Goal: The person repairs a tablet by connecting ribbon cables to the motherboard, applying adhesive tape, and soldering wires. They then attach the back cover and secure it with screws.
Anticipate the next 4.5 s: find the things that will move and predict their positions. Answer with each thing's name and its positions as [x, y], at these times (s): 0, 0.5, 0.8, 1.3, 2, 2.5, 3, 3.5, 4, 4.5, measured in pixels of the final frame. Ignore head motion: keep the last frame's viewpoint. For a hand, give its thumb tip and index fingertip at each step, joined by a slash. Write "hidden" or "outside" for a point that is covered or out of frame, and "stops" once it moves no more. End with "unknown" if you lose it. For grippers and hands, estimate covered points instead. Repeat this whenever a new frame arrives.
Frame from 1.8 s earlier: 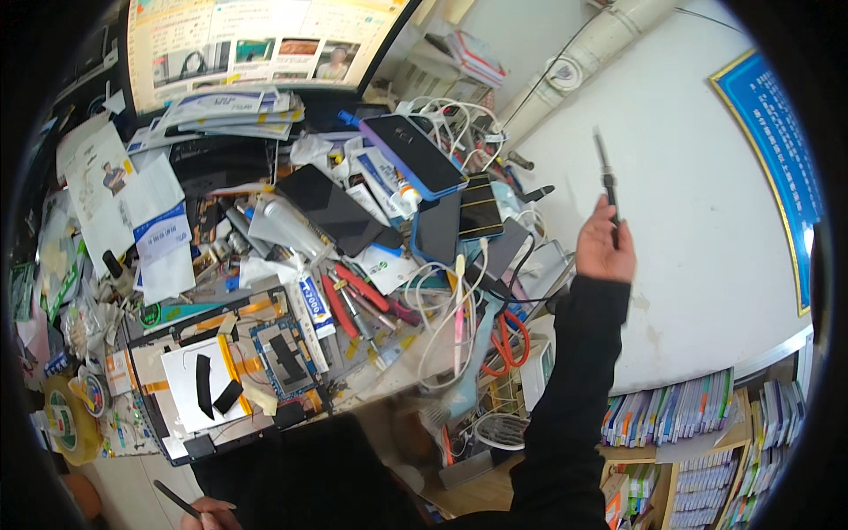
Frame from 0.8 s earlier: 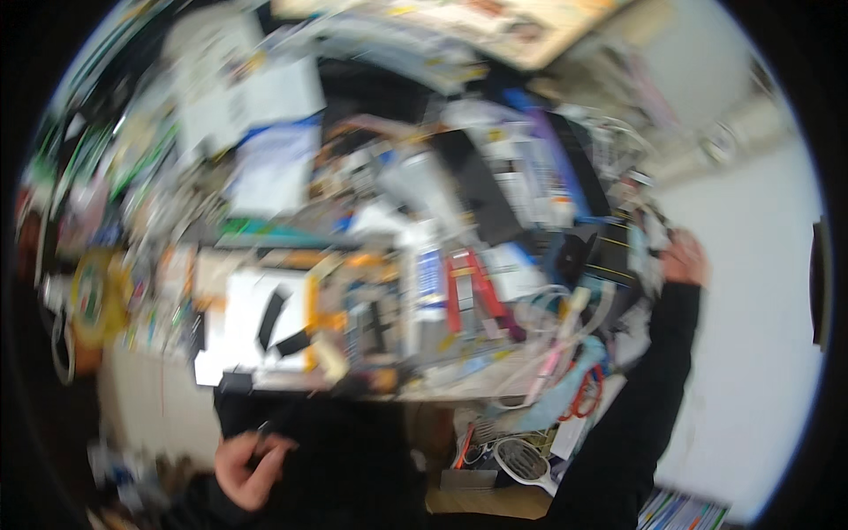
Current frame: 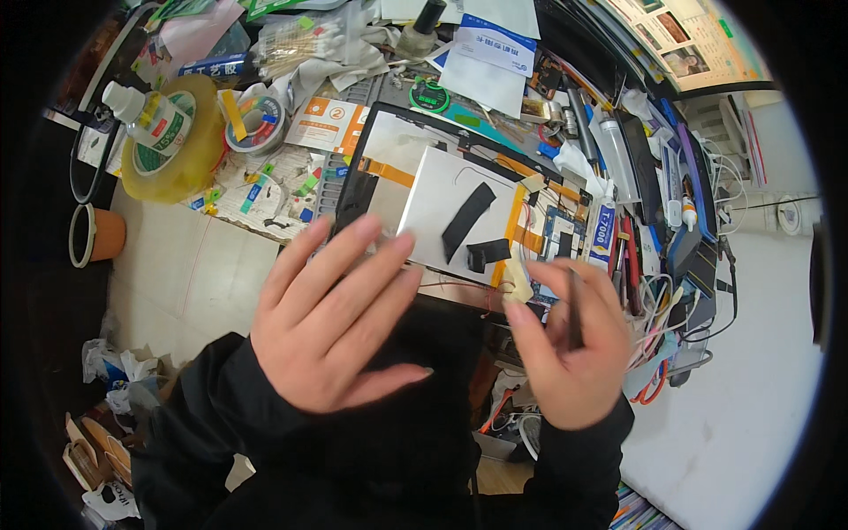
metal tweezers: [574, 305] [547, 255] [581, 243] [691, 276] [455, 452] [516, 388] [547, 342] [546, 283] [525, 275] [524, 273]
short black tape strip: [488, 252] [490, 252] [504, 256] [637, 255] [425, 363] [439, 337] [439, 319] [468, 269] [462, 275] [463, 277]
left hand: [410, 363]/[409, 278] [377, 297]/[439, 217] [375, 300]/[436, 219] [377, 296]/[438, 218] [407, 368]/[416, 341] [394, 342]/[405, 318] [386, 333]/[397, 301] [411, 282]/[425, 258] [414, 276]/[425, 261] [415, 270]/[416, 260]
right hand: [520, 318]/[540, 282] [497, 271]/[505, 269] [526, 266]/[528, 264] [639, 272]/[642, 262] [484, 398]/[449, 388] [509, 346]/[510, 310] [461, 338]/[475, 315] [508, 290]/[509, 278] [494, 285]/[501, 277] [497, 283]/[501, 270]

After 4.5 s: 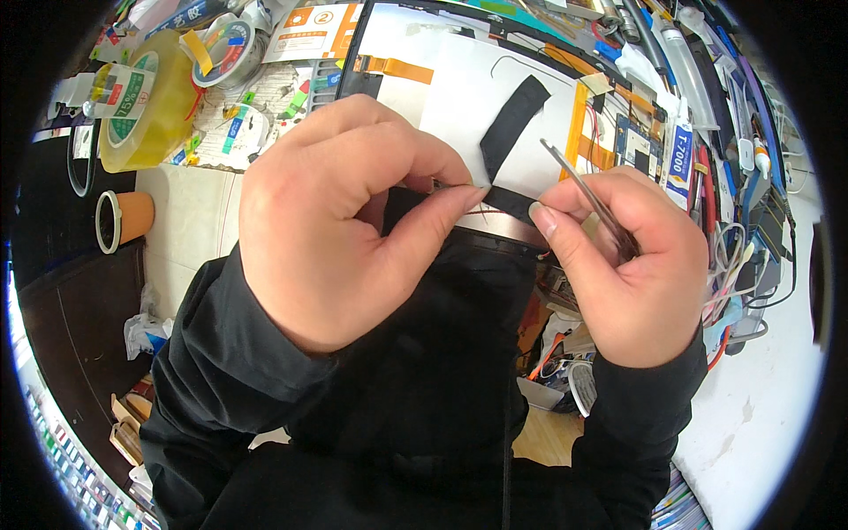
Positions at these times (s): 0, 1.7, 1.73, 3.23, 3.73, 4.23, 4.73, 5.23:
metal tweezers: [592, 201] [613, 184] [616, 192] [526, 159] [646, 104] [764, 148] [757, 146] [692, 180]
long black tape strip: [513, 123] [513, 123] [513, 123] [520, 118] [574, 134] [691, 130] [689, 152] [483, 173]
left hand: [444, 196]/[442, 181] [409, 184]/[432, 146] [412, 189]/[445, 160] [445, 244]/[456, 206] [445, 227]/[484, 188] [455, 255]/[503, 176] [519, 290]/[557, 120] [480, 179]/[512, 110]
right hand: [557, 215]/[562, 196] [572, 211]/[596, 175] [575, 212]/[598, 176] [524, 180]/[545, 168] [616, 128]/[601, 135] [738, 141]/[721, 137] [721, 156]/[703, 154] [634, 199]/[595, 143]

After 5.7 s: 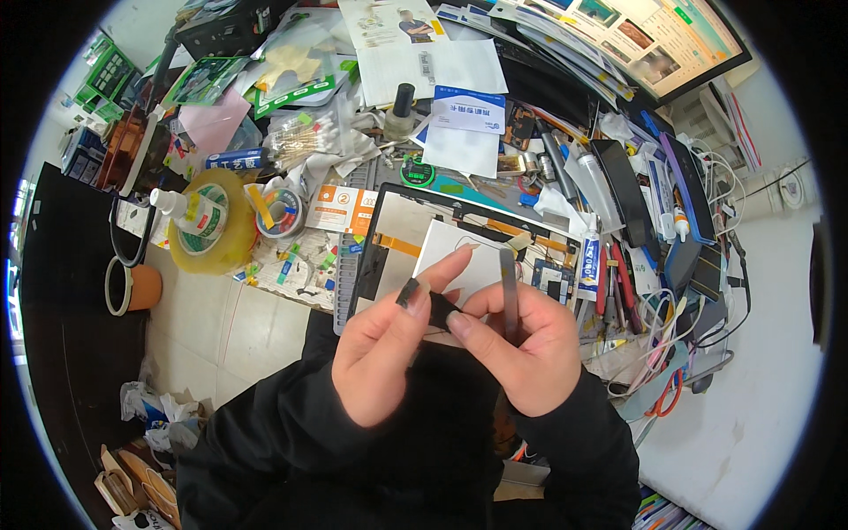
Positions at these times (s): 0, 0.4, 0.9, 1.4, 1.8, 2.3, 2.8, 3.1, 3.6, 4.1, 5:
metal tweezers: [509, 291] [528, 230] [508, 210] [506, 209] [489, 278] [488, 291] [497, 301] [587, 287] [531, 323] [591, 308] [583, 400]
long black tape strip: [429, 303] [469, 252] [470, 233] stops
beige masking tape strip: [509, 327] [509, 327] [509, 327] [509, 327] [509, 327] [509, 327] [509, 327] [509, 327] [508, 321] [547, 323] [499, 378]
left hand: [418, 292]/[458, 262] [439, 235]/[441, 209] [447, 226]/[450, 199] [435, 219]/[443, 188] [423, 272]/[465, 234] [441, 290]/[463, 231] [431, 280]/[441, 214] [454, 340]/[465, 232] [475, 398]/[490, 314] [466, 379]/[488, 302] [494, 378]/[516, 368]
right hand: [457, 324]/[462, 320] [497, 262]/[504, 269] [492, 237]/[509, 247] [494, 239]/[516, 245] [517, 272]/[483, 229] [521, 287]/[504, 266] [521, 297]/[515, 279] [579, 301]/[573, 268] [511, 345]/[530, 328] [553, 321]/[556, 333] [532, 394]/[543, 356]

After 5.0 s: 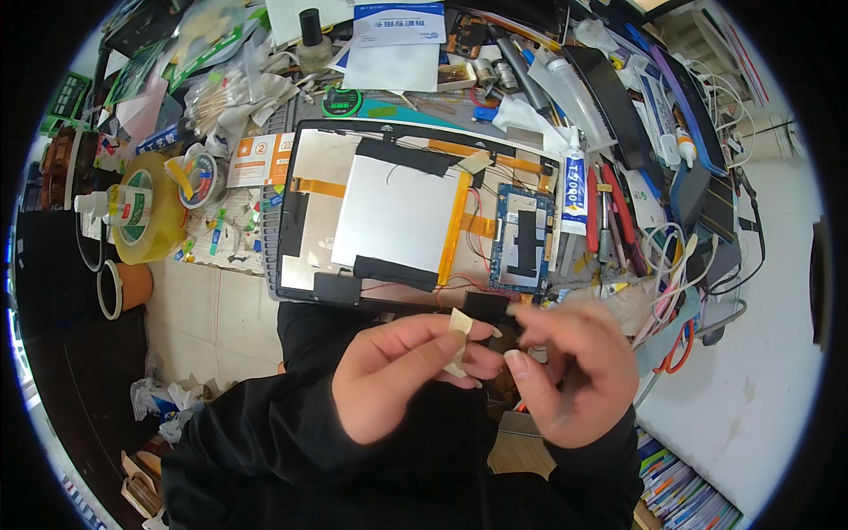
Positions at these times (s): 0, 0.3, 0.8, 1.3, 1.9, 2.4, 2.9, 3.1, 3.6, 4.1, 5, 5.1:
metal tweezers: [570, 371] [558, 319] [552, 218] [550, 234] [538, 222] [537, 225] [497, 290] [505, 283] [574, 259] [534, 237] [548, 251] [591, 250]
beige masking tape strip: [458, 341] [493, 328] [496, 248] [497, 254] [495, 254] [495, 248] [497, 252] [495, 248] [494, 257] stops
left hand: [453, 341]/[485, 326] [480, 355]/[505, 340] [471, 339]/[494, 346] [487, 362]/[489, 311] [476, 350]/[491, 314] [481, 357]/[499, 311] [485, 363]/[504, 306] [489, 366]/[505, 300] [457, 407]/[469, 381] [396, 349]/[408, 329] [340, 283]/[391, 317] [343, 284]/[389, 326]
right hand: [502, 361]/[511, 312] [513, 314]/[515, 310] [510, 238]/[516, 227] [507, 244]/[515, 229] [508, 225]/[516, 211] [523, 222]/[517, 194] [525, 275]/[512, 229] [530, 272]/[510, 227] [576, 251]/[566, 210] [554, 239]/[544, 206] [559, 251]/[554, 211] [582, 250]/[582, 219]

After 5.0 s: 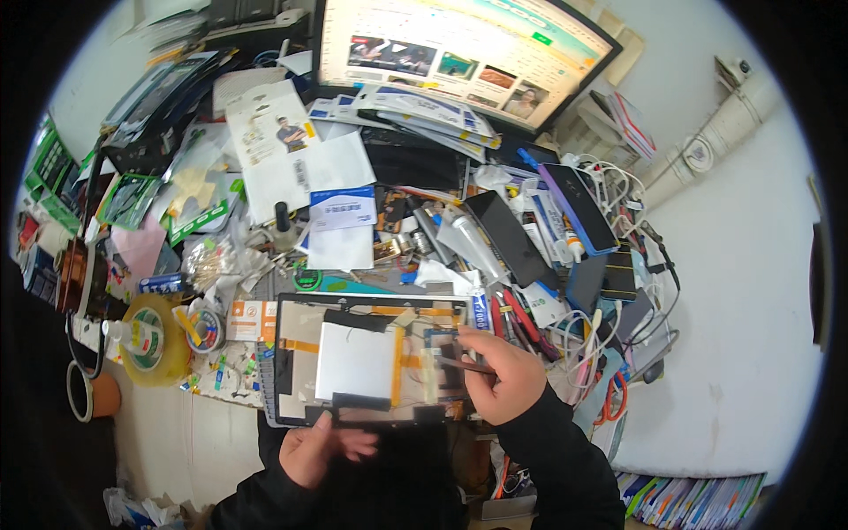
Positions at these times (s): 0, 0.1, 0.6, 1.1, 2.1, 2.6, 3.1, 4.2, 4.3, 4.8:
metal tweezers: [468, 366] [501, 356] [582, 339] [552, 307] hidden hidden hidden hidden hidden hidden
purple tablet back cover: hidden hidden hidden hidden [451, 359] hidden hidden [449, 374] [445, 377] [448, 421]
left hand: [320, 410]/[361, 433] [322, 411]/[362, 439] [301, 420]/[345, 443] [310, 414]/[346, 433] [343, 426]/[330, 416] [362, 415]/[353, 413] [365, 423]/[358, 417] [358, 415]/[356, 417] [355, 417]/[352, 417] [294, 419]/[291, 399]
right hand: [476, 363]/[467, 338] [495, 358]/[490, 337] [578, 341]/[579, 320] [546, 306]/[546, 292] [439, 385]/[432, 382] [422, 369]/[419, 370] [458, 348]/[452, 351] [449, 399]/[450, 396] [451, 413]/[451, 410] [473, 459]/[472, 464]

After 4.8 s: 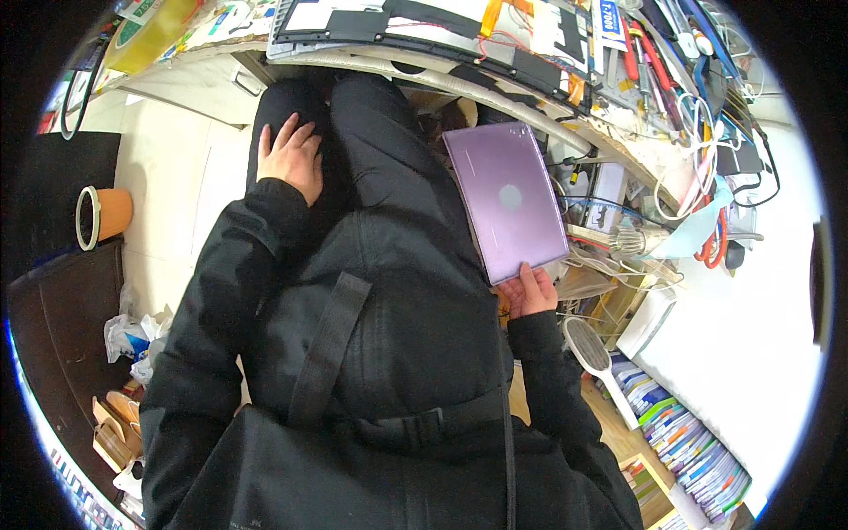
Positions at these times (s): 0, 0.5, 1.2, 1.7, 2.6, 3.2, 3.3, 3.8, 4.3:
purple tablet back cover: [507, 200] [503, 222] [430, 239] [417, 239] [412, 235] [413, 244] [399, 238] [225, 343] [247, 333]
left hand: [313, 159]/[315, 135] [357, 131]/[350, 127] [277, 98]/[343, 106] [270, 118]/[321, 114] [293, 167]/[297, 121] [306, 170]/[312, 129] [284, 156]/[296, 109] [191, 209]/[224, 154] [233, 224]/[282, 146]
right hand: [525, 262]/[522, 269] [545, 293]/[540, 288] [557, 324]/[549, 303] [552, 343]/[551, 316] [551, 323]/[548, 298] [596, 316]/[579, 290] [689, 316]/[676, 278] [224, 238]/[179, 160] [262, 175]/[246, 137]

